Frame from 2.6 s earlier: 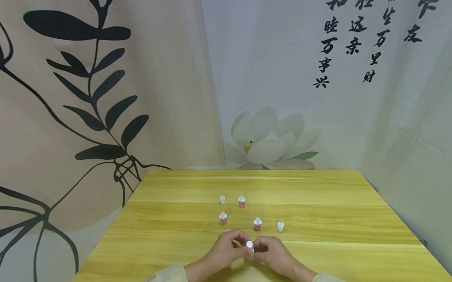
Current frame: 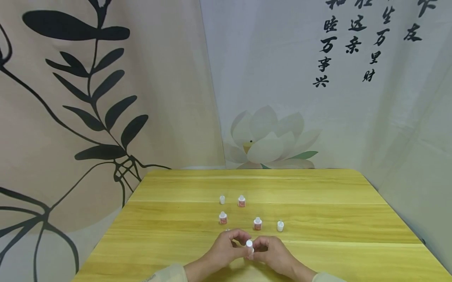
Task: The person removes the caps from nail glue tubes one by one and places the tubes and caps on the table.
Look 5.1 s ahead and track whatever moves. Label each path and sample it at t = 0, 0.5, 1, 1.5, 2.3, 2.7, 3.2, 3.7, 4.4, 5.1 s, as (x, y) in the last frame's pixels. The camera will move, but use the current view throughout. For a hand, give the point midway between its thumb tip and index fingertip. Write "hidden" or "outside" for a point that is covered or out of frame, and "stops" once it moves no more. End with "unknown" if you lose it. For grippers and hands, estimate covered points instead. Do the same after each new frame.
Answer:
white glue cap with brush: (249, 244) (249, 243) (249, 241) (248, 236) (246, 235) (244, 233) (242, 232) (241, 221) (239, 217) (240, 216)
left hand: (247, 243) (248, 245) (247, 242) (246, 238) (243, 236) (242, 234) (241, 232) (238, 222) (237, 217) (238, 215)

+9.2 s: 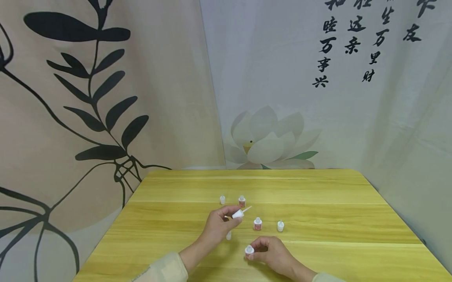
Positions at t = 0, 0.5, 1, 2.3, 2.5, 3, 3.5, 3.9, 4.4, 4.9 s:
white glue cap with brush: (238, 215) (238, 215) (238, 215) (238, 215) (238, 215) (239, 214) (239, 214) (239, 213) (238, 212) (230, 202)
left hand: (238, 214) (237, 215) (237, 214) (238, 215) (238, 215) (237, 214) (237, 215) (237, 214) (237, 213) (228, 203)

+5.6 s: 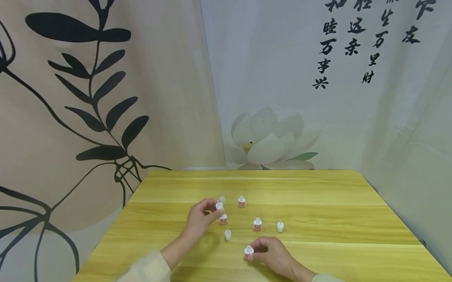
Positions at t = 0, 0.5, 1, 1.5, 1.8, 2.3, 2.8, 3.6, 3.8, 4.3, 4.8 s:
white glue cap with brush: (219, 206) (215, 214) (214, 221) (214, 225) (215, 225) (214, 229) (215, 231) stops
left hand: (218, 208) (214, 215) (212, 222) (211, 225) (212, 227) (212, 231) (213, 233) stops

